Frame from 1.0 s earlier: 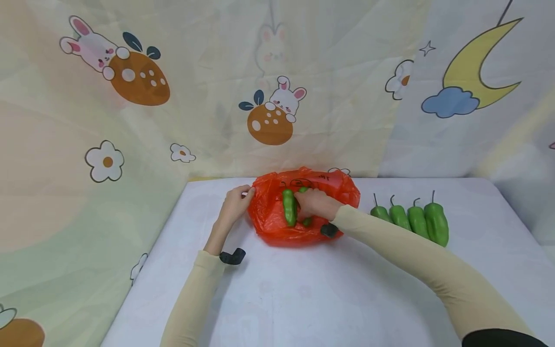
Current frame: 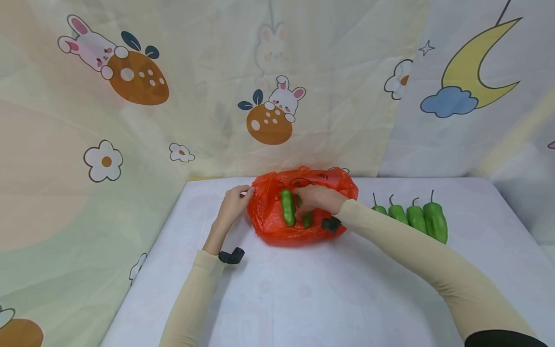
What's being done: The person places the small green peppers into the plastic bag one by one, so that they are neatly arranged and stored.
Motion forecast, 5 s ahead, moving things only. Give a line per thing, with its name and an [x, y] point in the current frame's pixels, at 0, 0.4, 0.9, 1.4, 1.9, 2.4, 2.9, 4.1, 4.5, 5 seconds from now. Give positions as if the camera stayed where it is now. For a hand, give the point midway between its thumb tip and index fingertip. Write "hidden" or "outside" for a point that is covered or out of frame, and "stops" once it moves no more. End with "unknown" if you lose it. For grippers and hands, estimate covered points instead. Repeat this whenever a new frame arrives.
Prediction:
right hand: [297, 210] [297, 207] [298, 204] [301, 205] [303, 208] [311, 206] [329, 198] [375, 201] [394, 203] [419, 209]

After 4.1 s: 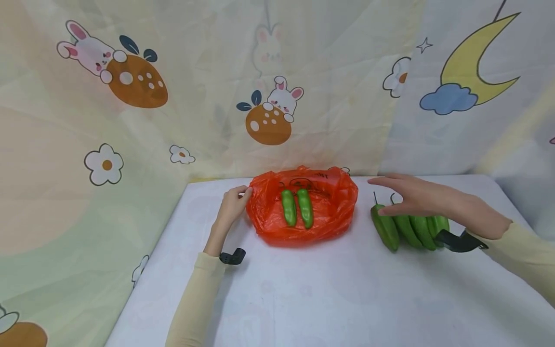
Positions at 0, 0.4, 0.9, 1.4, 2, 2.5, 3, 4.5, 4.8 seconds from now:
right hand: [375, 200] [394, 202] [419, 208] unknown

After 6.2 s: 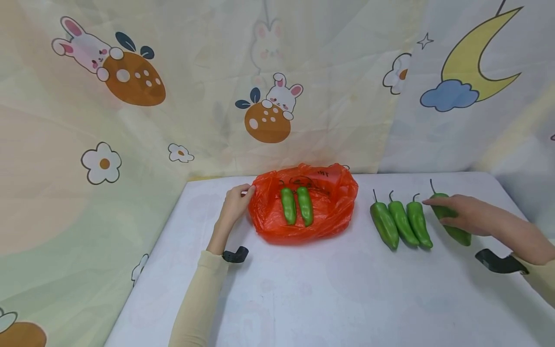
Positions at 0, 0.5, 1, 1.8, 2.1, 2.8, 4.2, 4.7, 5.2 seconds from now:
plump green pepper: [449, 219] [441, 220] [428, 223] [409, 228] [393, 226] [364, 218] [316, 203] [320, 200] [320, 203]
right hand: [440, 216] [431, 217] [416, 221] [396, 229] [378, 227] [346, 216] [303, 202] [312, 197] [313, 198]

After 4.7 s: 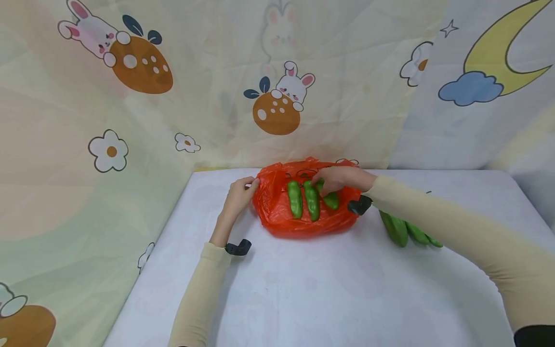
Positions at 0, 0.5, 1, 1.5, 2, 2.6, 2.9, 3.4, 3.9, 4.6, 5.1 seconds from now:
right hand: [320, 192] [321, 193] [319, 195] [320, 195] [320, 193] [312, 189] [312, 186] [323, 187] [343, 185] [358, 185] [379, 188]

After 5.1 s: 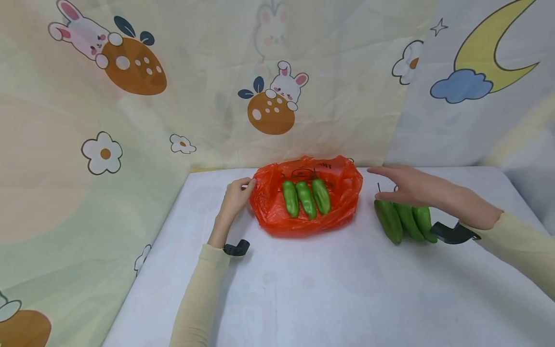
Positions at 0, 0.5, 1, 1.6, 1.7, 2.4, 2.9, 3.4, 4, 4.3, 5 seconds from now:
green pepper with a hooked stem: [423, 221] [423, 221] [423, 221] [423, 221] [423, 221] [428, 219] [431, 220] [432, 219] [439, 213] [438, 211] [438, 206]
right hand: [373, 186] [394, 195] [415, 205] [424, 217] [424, 218] [423, 225] [425, 225] [430, 225] [435, 215] [434, 214] [433, 209]

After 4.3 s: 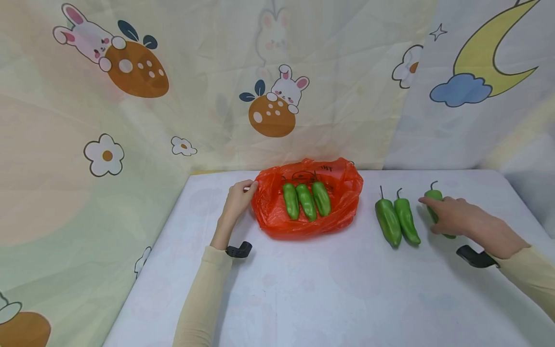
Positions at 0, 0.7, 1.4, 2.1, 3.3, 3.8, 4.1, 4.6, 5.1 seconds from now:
green pepper with a hooked stem: [438, 213] [437, 207] [434, 204] [421, 210] [395, 215] [380, 218] [366, 226] [345, 223] [323, 208]
right hand: [434, 216] [433, 212] [428, 208] [413, 215] [385, 224] [369, 231] [358, 238] [336, 235] [315, 216]

